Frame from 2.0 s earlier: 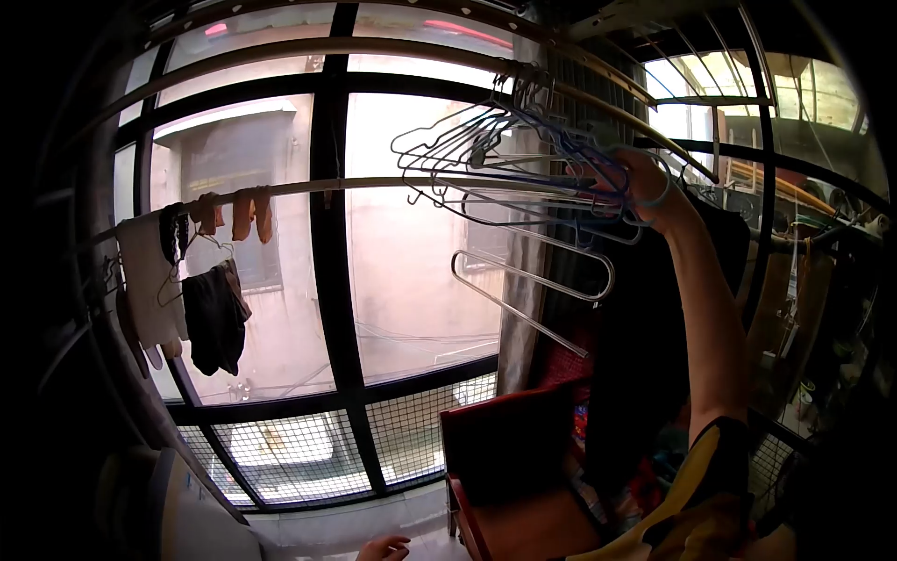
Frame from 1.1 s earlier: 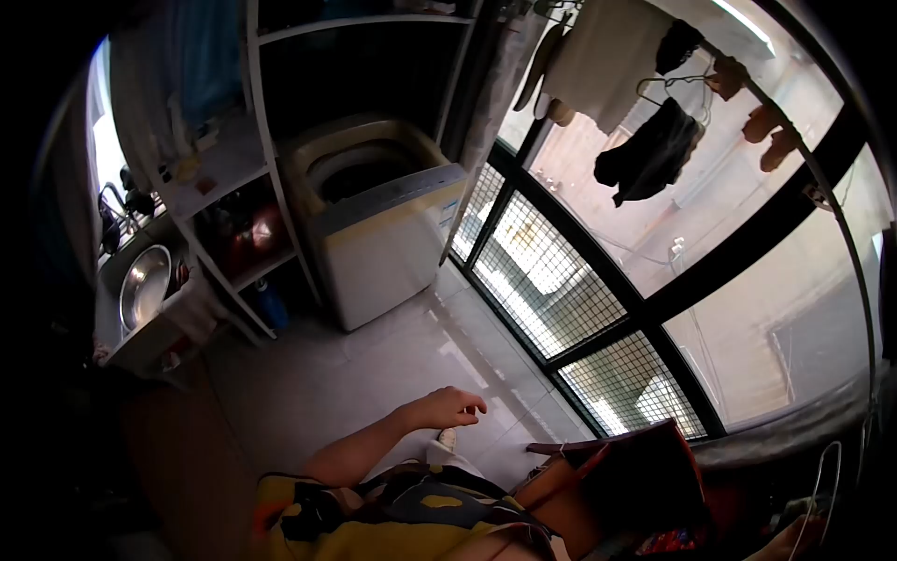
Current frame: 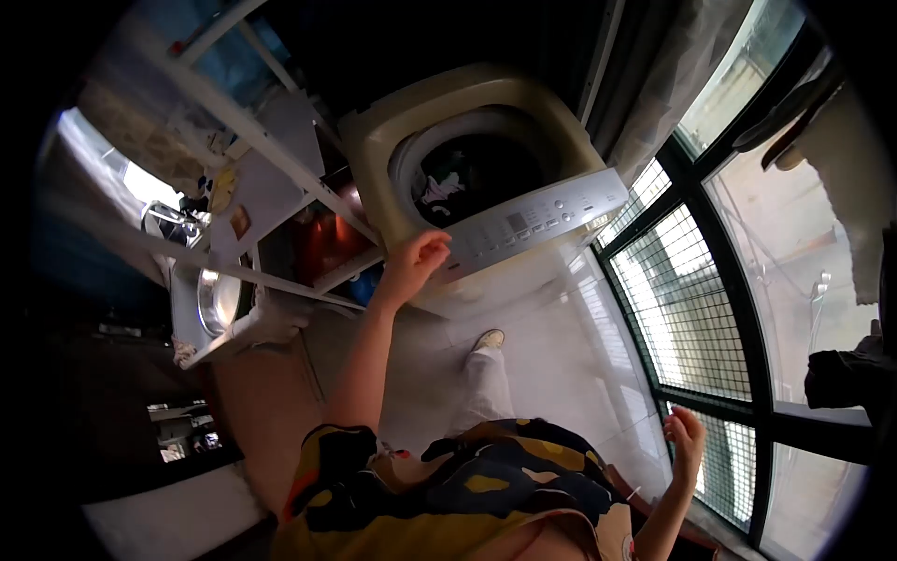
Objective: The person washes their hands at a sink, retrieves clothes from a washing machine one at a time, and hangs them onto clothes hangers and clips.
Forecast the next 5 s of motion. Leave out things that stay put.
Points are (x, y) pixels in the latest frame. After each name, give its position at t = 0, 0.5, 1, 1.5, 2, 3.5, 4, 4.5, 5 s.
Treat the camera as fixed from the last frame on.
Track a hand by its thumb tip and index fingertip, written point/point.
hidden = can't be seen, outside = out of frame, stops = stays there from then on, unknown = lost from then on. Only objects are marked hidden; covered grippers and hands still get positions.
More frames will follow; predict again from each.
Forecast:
brown sweater with cream trim: hidden hidden (493, 172) (474, 120) (411, 110) outside outside outside (541, 535)
left hand: (447, 253)/(449, 241) (465, 206)/(464, 193) (481, 173)/(479, 169) (448, 87)/(455, 73) (304, 54)/(364, 12) outside outside outside (586, 485)/(589, 475)
right hand: (674, 419)/(672, 409) (623, 391)/(623, 380) (614, 399)/(614, 390) (599, 365)/(601, 352) (507, 315)/(536, 251) unknown

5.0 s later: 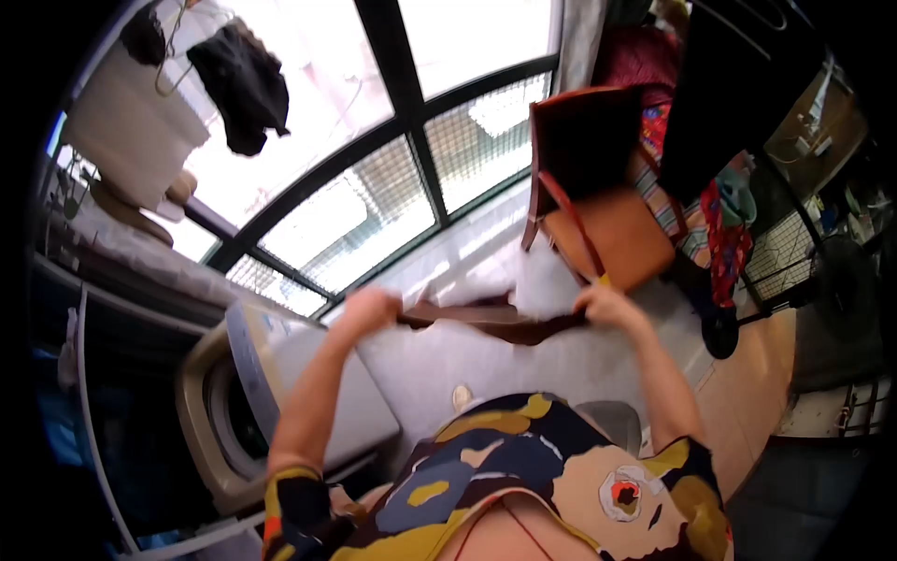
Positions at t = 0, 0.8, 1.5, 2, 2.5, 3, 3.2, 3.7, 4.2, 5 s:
brown sweater with cream trim: (491, 320) (505, 251) (454, 153) (465, 248) (479, 162) (498, 339) (492, 308) (496, 261) (503, 256) (492, 256)
left hand: (407, 300)/(404, 298) (367, 228)/(385, 218) (308, 212)/(300, 196) (357, 192)/(365, 179) (270, 83)/(278, 62) (398, 274)/(407, 267) (381, 220)/(392, 210) (398, 219)/(409, 209) (503, 187)/(509, 168) (393, 174)/(393, 161)
right hand: (590, 300)/(580, 298) (618, 215)/(612, 204) (668, 209)/(665, 194) (603, 219)/(598, 206) (671, 76)/(668, 66) (584, 281)/(588, 281) (609, 227)/(608, 218) (608, 219)/(605, 221) (528, 151)/(514, 142) (586, 170)/(573, 160)

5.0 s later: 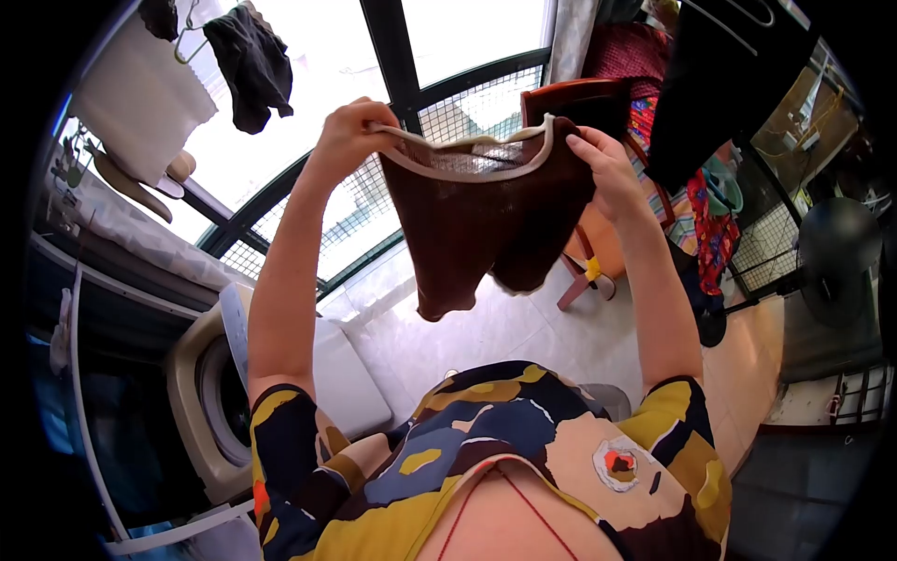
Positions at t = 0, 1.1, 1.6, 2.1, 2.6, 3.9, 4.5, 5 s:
brown sweater with cream trim: (484, 217) (549, 90) (556, 272) (693, 215) (743, 185) (729, 135) (768, 138) (723, 150)
left hand: (392, 139)/(393, 127) (372, 68)/(371, 49) (499, 148)/(500, 143) (679, 146)/(673, 141) (714, 176)/(717, 161) (715, 75)/(728, 76) (747, 75)/(756, 68) (706, 72)/(718, 61)
right hand: (570, 137)/(558, 130) (720, 136)/(719, 120) (686, 224)/(676, 211) (746, 195)/(744, 168) (779, 127)/(771, 120) (756, 110)/(752, 99) (815, 69)/(811, 58) unknown

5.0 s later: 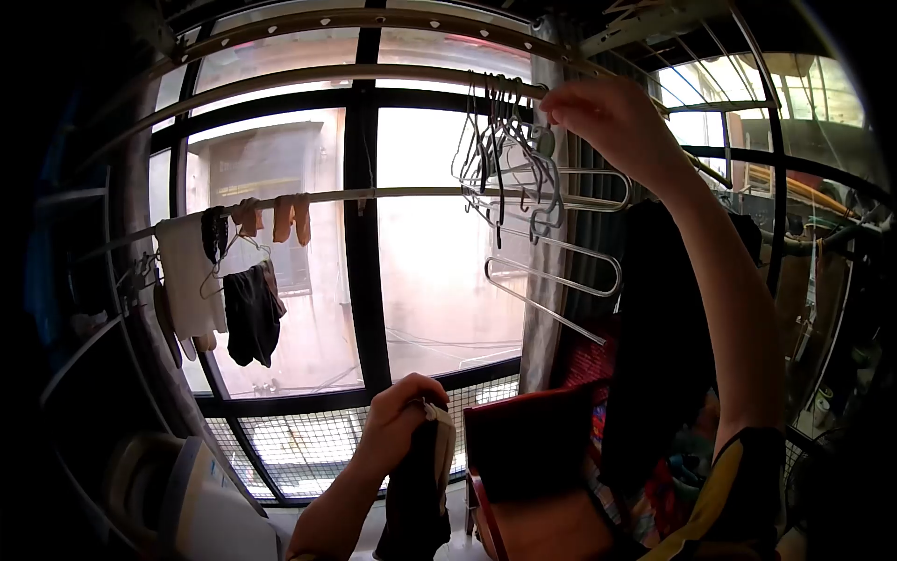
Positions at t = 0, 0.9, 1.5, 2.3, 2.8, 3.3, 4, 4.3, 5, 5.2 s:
brown sweater with cream trim: (421, 484) (329, 474) (326, 467) (410, 462) (434, 518) (451, 526) (413, 531) (388, 532) (390, 536) (396, 537)
blue wire hanger: hidden (442, 143) (481, 153) (516, 473) (488, 473) (482, 460) (470, 478) (490, 492) (451, 513) (453, 508)
left hand: (422, 412)/(442, 397) (338, 407)/(351, 399) (337, 401)/(351, 393) (411, 394)/(429, 391) (374, 443)/(392, 433) (378, 534)/(400, 522) (375, 500)/(387, 496) (375, 501)/(379, 500) (368, 507)/(372, 506) (370, 505)/(373, 506)
right hand: (551, 115)/(545, 111) (473, 113)/(476, 105) (549, 141)/(546, 123) (508, 500)/(517, 495) (498, 491)/(495, 488) (486, 458)/(479, 462) (503, 466)/(489, 473) (525, 470)/(511, 482) (476, 489)/(471, 503) (469, 486)/(467, 498)

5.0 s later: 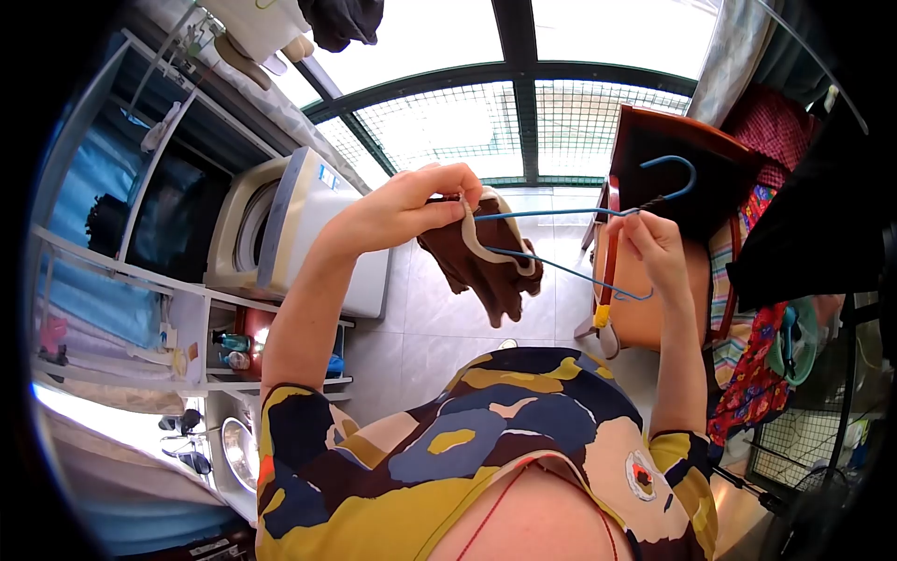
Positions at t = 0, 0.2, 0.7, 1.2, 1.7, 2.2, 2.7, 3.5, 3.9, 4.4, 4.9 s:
brown sweater with cream trim: (484, 259) (492, 263) (473, 243) (509, 192) (542, 199) (498, 197) (491, 212) (518, 197) (532, 217) (488, 220) (509, 240)
blue wire hanger: (582, 238) (586, 233) (614, 199) (619, 195) (690, 149) (680, 110) (575, 100) (502, 104) (537, 127) (508, 117) (541, 112)
left hand: (461, 207)/(468, 207) (466, 205)/(470, 206) (507, 134)/(512, 131) (579, 58)/(579, 52) (602, 59)/(588, 46) (579, 41)/(563, 35) (477, 78)/(470, 76) (408, 105)/(415, 91) (455, 128)/(467, 104) (456, 121)/(457, 124) (395, 194)/(436, 193)
right hand: (627, 216)/(612, 233) (620, 208)/(609, 224) (661, 183)/(653, 205) (676, 164)/(665, 191) (749, 153)/(754, 147) (542, 215)/(568, 214) (598, 185)/(591, 180) (645, 169)/(640, 157) (648, 186)/(638, 181) (673, 209)/(657, 182) (739, 163)/(717, 153)

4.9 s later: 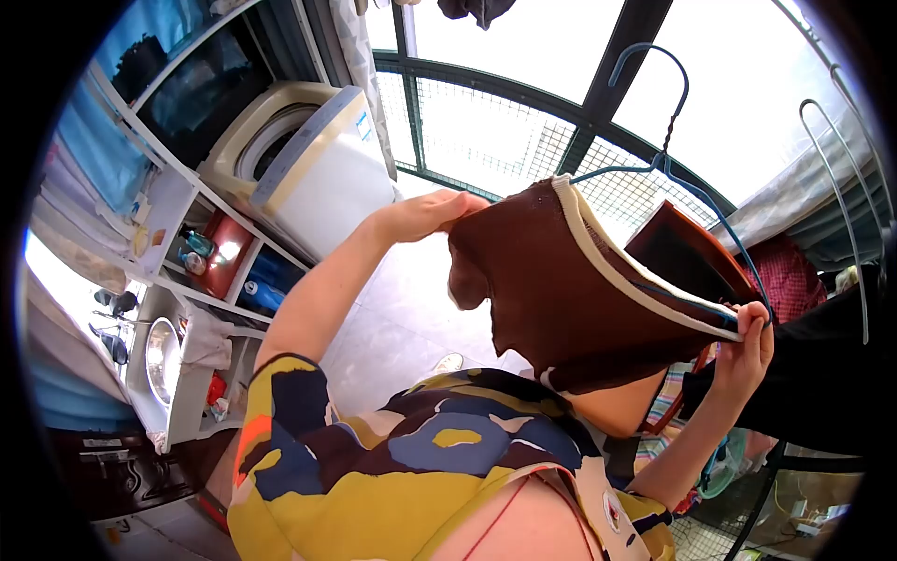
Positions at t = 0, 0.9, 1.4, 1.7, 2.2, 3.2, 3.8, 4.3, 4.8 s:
brown sweater with cream trim: (561, 295) (563, 309) (569, 315) (558, 309) (594, 295) (725, 289) (766, 389) (717, 475) (811, 464)
blue wire hanger: (645, 203) (614, 231) (589, 228) (581, 247) (606, 196) hidden hidden (815, 439) hidden
left hand: (477, 199)/(502, 212) (541, 220)/(545, 213) (565, 218)/(583, 210) (551, 236)/(574, 224) (565, 190)/(581, 173) (708, 79)/(721, 67) (549, 396)/(566, 399) (583, 358)/(602, 363) (618, 352)/(632, 352)
right hand: (761, 320)/(750, 304) (716, 334)/(705, 325) (673, 350)/(678, 321) (676, 334)/(677, 321) (698, 300)/(703, 285) (863, 363)/(865, 349) unknown

